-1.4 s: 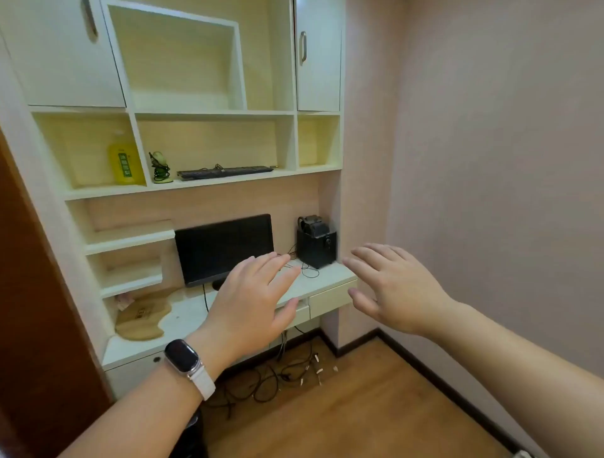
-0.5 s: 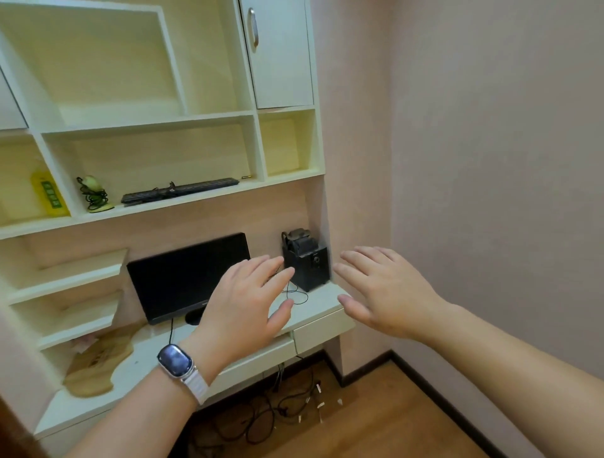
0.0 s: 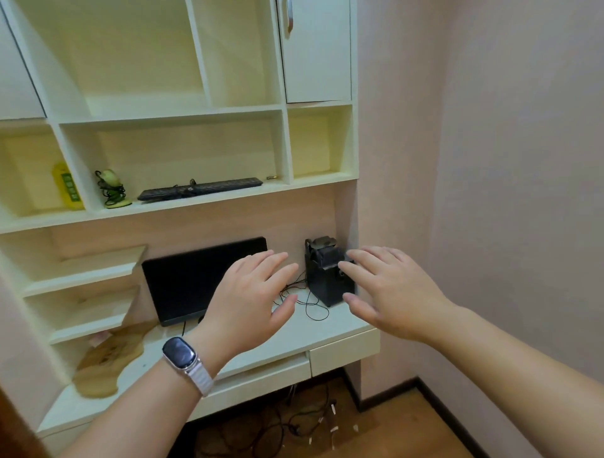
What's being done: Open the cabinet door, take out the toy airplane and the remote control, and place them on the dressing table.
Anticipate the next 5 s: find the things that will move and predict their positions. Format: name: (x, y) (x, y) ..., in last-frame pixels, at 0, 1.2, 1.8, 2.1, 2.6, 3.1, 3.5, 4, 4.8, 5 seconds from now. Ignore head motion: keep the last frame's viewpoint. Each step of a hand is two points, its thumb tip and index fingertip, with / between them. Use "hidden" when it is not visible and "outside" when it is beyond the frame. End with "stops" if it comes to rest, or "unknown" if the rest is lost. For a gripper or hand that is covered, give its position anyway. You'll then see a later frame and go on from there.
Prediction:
white cabinet door with metal handle: (317, 43) (317, 43) (317, 43) (317, 43) (311, 30) (311, 23) (328, 19) (361, 13) (376, 18) (377, 26)
left hand: (291, 296)/(290, 268) (273, 180)/(273, 168) (287, 132)/(284, 121) (286, 123)/(285, 109) (286, 125)/(285, 112) (287, 125)/(287, 110) (299, 124)/(302, 110) stops
right hand: (349, 295)/(348, 269) (300, 180)/(303, 169) (303, 125)/(300, 111) (293, 104)/(287, 88) (292, 102)/(286, 88) (295, 100)/(295, 89) (316, 92)/(319, 85) (367, 83)/(369, 75) (358, 91)/(362, 79) (326, 92)/(328, 79)

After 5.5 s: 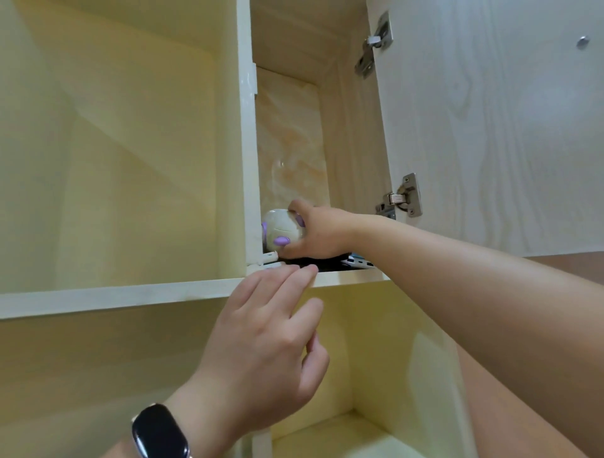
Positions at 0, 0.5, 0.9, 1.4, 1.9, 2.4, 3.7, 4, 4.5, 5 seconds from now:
white and purple toy airplane: (284, 230) (289, 229) (326, 189) (481, 222) outside outside outside outside hidden hidden
black remote control: hidden hidden (328, 258) (328, 258) (333, 253) (338, 249) outside outside hidden hidden
left hand: (310, 338)/(307, 319) (311, 337)/(306, 324) (305, 334)/(297, 322) (334, 268)/(312, 266) (356, 267)/(339, 256) (339, 249)/(335, 245) outside outside unknown
right hand: (275, 252)/(295, 223) (280, 237)/(291, 212) (327, 202)/(343, 167) (511, 240)/(501, 207) outside outside outside outside unknown

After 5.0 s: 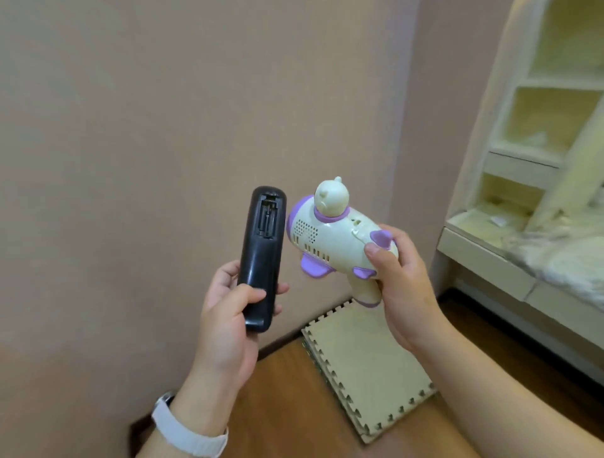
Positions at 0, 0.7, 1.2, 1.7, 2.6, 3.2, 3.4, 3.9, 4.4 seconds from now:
white and purple toy airplane: (338, 239) outside outside outside outside outside outside outside outside
black remote control: (261, 258) outside outside outside outside outside outside outside outside
left hand: (261, 295)/(258, 264) (597, 271)/outside outside outside outside outside outside outside outside
right hand: (366, 249)/(363, 232) outside outside outside outside outside outside outside outside

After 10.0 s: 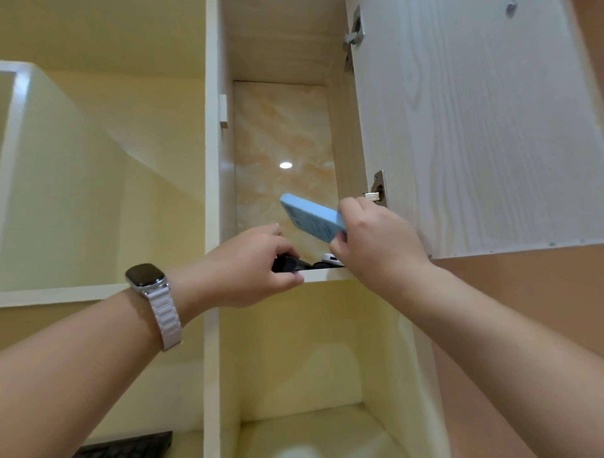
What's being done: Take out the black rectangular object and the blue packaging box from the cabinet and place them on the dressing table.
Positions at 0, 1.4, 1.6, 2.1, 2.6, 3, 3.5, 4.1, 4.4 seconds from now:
black rectangular power bank: (288, 263) (305, 390) (312, 455) outside hidden hidden hidden hidden hidden
light blue packaging box: (316, 219) (407, 411) outside hidden hidden hidden hidden hidden hidden
left hand: (306, 274)/(299, 264) (298, 414)/(292, 408) outside outside unknown
right hand: (344, 227)/(349, 221) (406, 455)/(404, 431) outside unknown

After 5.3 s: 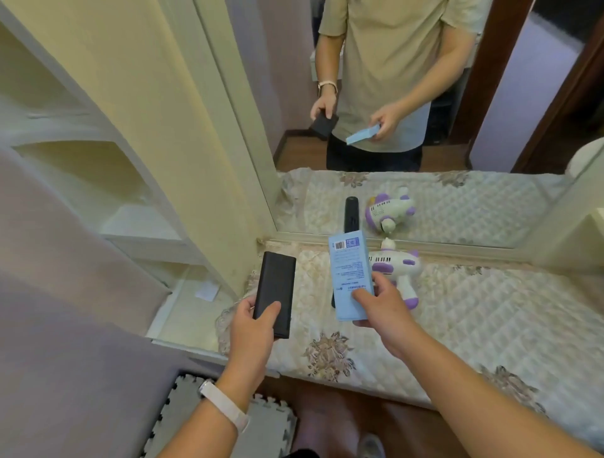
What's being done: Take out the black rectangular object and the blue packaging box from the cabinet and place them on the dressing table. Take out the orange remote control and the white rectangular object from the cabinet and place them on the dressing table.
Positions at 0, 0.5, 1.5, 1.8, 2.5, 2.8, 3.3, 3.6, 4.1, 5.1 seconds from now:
black rectangular power bank: (275, 294) (281, 272) (285, 267) (286, 268) (286, 268) (286, 268) hidden hidden hidden hidden
light blue packaging box: (351, 276) (331, 271) (313, 266) (315, 268) (315, 268) (315, 268) hidden hidden hidden hidden
left hand: (276, 301)/(270, 297) (282, 274)/(278, 269) (278, 277)/(276, 269) (282, 275)/(280, 263) (274, 342)/(259, 328) (230, 435)/(205, 416) unknown
right hand: (356, 291)/(355, 274) (333, 276)/(332, 270) (314, 274)/(323, 266) (321, 274)/(325, 265) (307, 321)/(304, 308) (262, 402)/(245, 381) outside unknown

